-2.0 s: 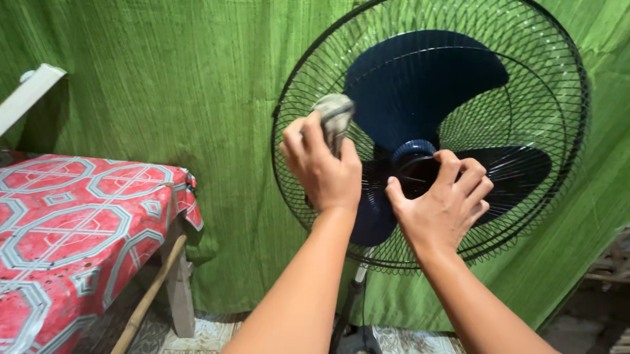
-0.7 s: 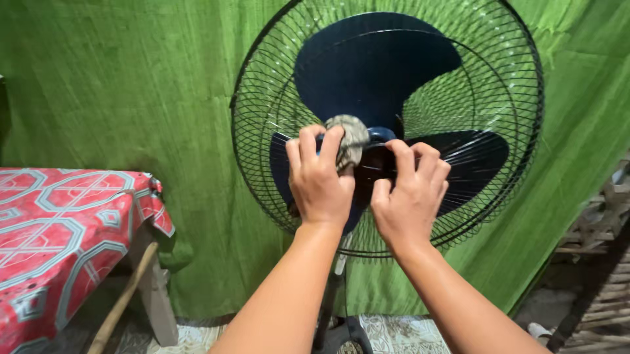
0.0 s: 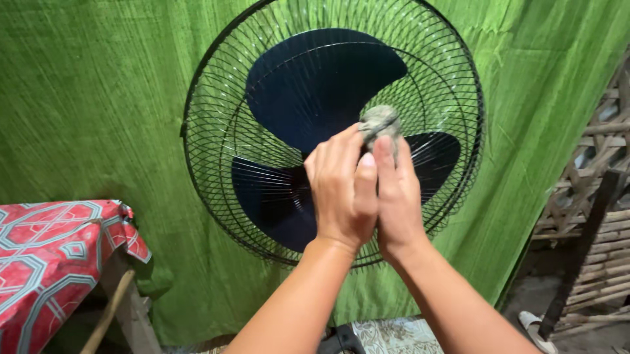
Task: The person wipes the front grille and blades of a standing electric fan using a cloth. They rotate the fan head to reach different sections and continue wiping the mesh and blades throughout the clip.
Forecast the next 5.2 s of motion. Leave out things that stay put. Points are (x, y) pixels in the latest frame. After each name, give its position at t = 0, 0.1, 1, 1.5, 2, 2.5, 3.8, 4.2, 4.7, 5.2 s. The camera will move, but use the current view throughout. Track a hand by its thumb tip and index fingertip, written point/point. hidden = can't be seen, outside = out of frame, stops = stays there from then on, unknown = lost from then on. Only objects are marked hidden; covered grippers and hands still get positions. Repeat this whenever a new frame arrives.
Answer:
grey patterned cloth with black and blue band: (381, 128) (397, 128) (457, 76) (421, 154) (471, 114) (448, 135) (463, 76) (451, 95) (472, 80) (472, 129)
black standing fan with dark blue blades: (333, 152) (329, 153) (328, 148) (320, 145) (324, 142) (336, 142) (337, 142) (338, 139) (340, 140) (345, 141)
left hand: (372, 159)/(364, 135) (383, 148)/(376, 129) (400, 78)/(393, 45) (418, 99)/(395, 34) (419, 95)/(394, 33) (420, 95)/(397, 29) (414, 96)/(392, 38) (405, 91)/(387, 42) (404, 95)/(383, 66) (395, 97)/(378, 67)
right hand: (380, 145)/(369, 135) (387, 139)/(389, 129) (445, 95)/(473, 59) (436, 181)/(428, 143) (469, 124)/(480, 91) (460, 154)/(456, 116) (447, 82)/(464, 65) (431, 108)/(458, 85) (450, 89)/(481, 68) (466, 124)/(486, 121)

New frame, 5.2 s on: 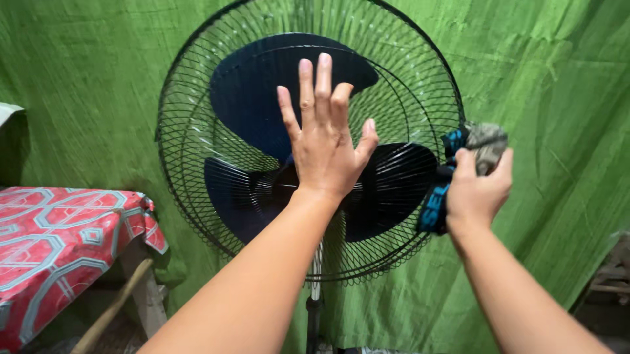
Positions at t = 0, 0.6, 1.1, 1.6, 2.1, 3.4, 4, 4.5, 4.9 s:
grey patterned cloth with black and blue band: (471, 157) (472, 135) (468, 202) (466, 154) (441, 238) (464, 168) (416, 182) (438, 172) (347, 172)
black standing fan with dark blue blades: (309, 162) (309, 158) (320, 157) (317, 155) (314, 156) (311, 152) (307, 159) (335, 160) (298, 159)
left hand: (367, 119)/(346, 87) (441, 151)/(432, 90) (441, 148)/(421, 93) (439, 145)/(416, 95) (431, 135)/(406, 85) (405, 144)/(405, 102) (352, 173)/(366, 132) (175, 135)/(134, 131) (166, 140)/(142, 142)
right hand: (463, 151)/(489, 149) (465, 118)/(464, 121) (470, 180)/(465, 184) (467, 137)/(463, 142) (439, 215)/(433, 218) (444, 157)/(454, 152) (395, 187)/(416, 177) (413, 150)/(455, 162) (317, 172)/(349, 149)

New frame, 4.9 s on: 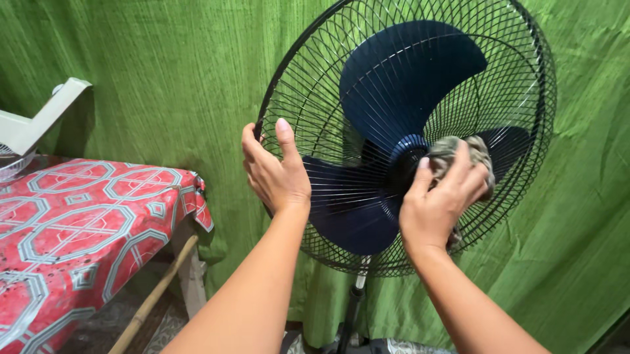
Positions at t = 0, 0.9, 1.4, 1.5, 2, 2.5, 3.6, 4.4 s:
grey patterned cloth with black and blue band: (456, 165) (386, 144) (393, 94) (374, 104) (314, 178) (318, 125) (269, 117) (245, 152)
black standing fan with dark blue blades: (408, 149) (411, 150) (406, 154) (401, 151) (392, 160) (388, 159) (378, 149) (378, 152)
left hand: (283, 124)/(251, 125) (280, 126)/(249, 127) (265, 122)/(251, 127) (267, 123)/(251, 126) (267, 127)/(253, 134) (264, 128)/(252, 135) (261, 155)/(261, 156) (263, 160)/(266, 160)
right hand: (422, 164)/(460, 143) (353, 169)/(359, 127) (342, 115)/(369, 69) (327, 127)/(347, 83) (292, 211)/(279, 171) (286, 159)/(282, 114) (248, 111)/(281, 79) (237, 164)/(223, 139)

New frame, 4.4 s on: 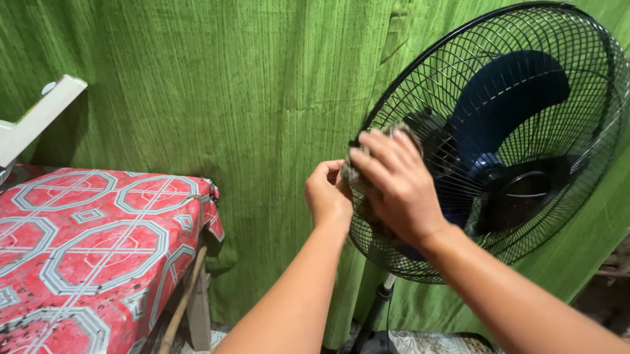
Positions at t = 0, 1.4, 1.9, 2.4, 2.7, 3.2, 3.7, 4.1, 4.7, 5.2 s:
grey patterned cloth with black and blue band: (379, 162) (421, 164) (406, 182) (435, 201) (458, 170) (436, 225) (460, 221) (522, 209) (484, 208) (542, 204)
black standing fan with dark blue blades: (484, 157) (487, 155) (490, 162) (485, 157) (486, 159) (484, 157) (502, 160) (507, 160) (497, 157) (502, 157)
left hand: (346, 166)/(347, 165) (345, 138)/(351, 163) (352, 149)/(345, 165) (341, 146)/(336, 164) (344, 146)/(338, 164) (337, 146)/(334, 164) (453, 177)/(382, 127) (455, 177)/(387, 134) (441, 188)/(392, 150) (464, 191)/(428, 134)
right hand: (363, 174)/(358, 149) (384, 178)/(405, 138) (386, 199)/(397, 161) (439, 206)/(438, 176) (459, 171)/(485, 141) (437, 237)/(441, 203) (470, 233)/(484, 193) (523, 219)/(549, 186) (489, 222)/(504, 181) (543, 201)/(572, 177)

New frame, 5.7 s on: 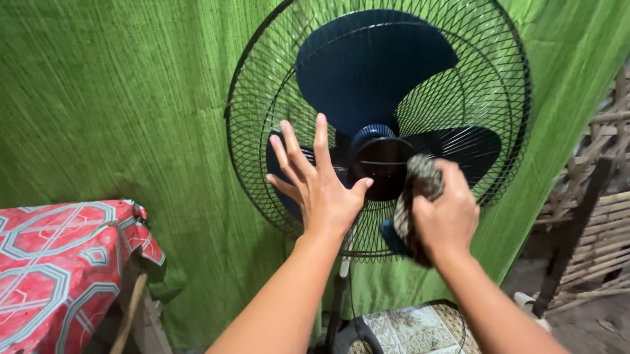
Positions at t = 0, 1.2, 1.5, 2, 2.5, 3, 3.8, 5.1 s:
grey patterned cloth with black and blue band: (417, 195) (412, 159) (355, 185) (405, 191) (364, 154) (366, 194) (396, 176) (347, 226)
left hand: (371, 183)/(321, 117) (369, 190)/(328, 121) (336, 183)/(322, 122) (339, 201)/(327, 132) (337, 200)/(313, 135) (329, 201)/(314, 135) (333, 203)/(300, 131) (326, 187)/(299, 140)
right hand: (421, 191)/(434, 166) (417, 165)/(427, 131) (368, 196)/(361, 166) (412, 191)/(426, 167) (357, 166)/(370, 134) (355, 216)/(338, 198) (387, 191)/(401, 153) (357, 245)/(344, 210)

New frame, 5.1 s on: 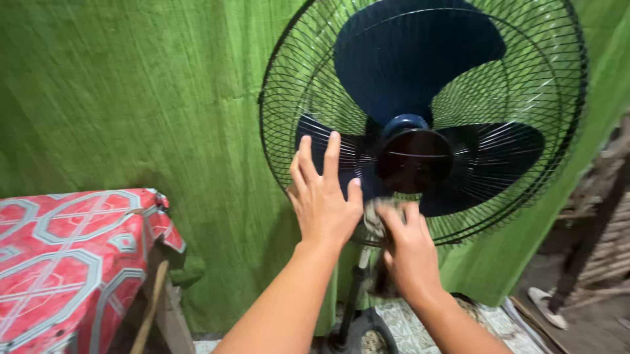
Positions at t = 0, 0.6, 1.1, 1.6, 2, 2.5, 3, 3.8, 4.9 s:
grey patterned cloth with black and blue band: (379, 224) (449, 158) (451, 197) (432, 138) (440, 205) (502, 139) (495, 148) (555, 104) (538, 148)
black standing fan with dark blue blades: (411, 126) (415, 123) (415, 125) (416, 123) (412, 123) (417, 122) (425, 109) (439, 113) (435, 122)
left hand: (358, 183)/(332, 132) (412, 181)/(327, 128) (414, 173)/(327, 132) (410, 182)/(334, 131) (409, 178)/(333, 132) (409, 185)/(427, 118) (462, 181)/(465, 120) (465, 155)/(453, 121) (450, 155)/(450, 126)
right hand: (389, 244)/(377, 207) (467, 170)/(468, 121) (464, 207)/(466, 170) (449, 156)/(443, 119) (453, 228)/(442, 195) (512, 164)/(517, 122) (509, 177)/(505, 135) (561, 120)/(588, 79) (554, 140)/(575, 112)

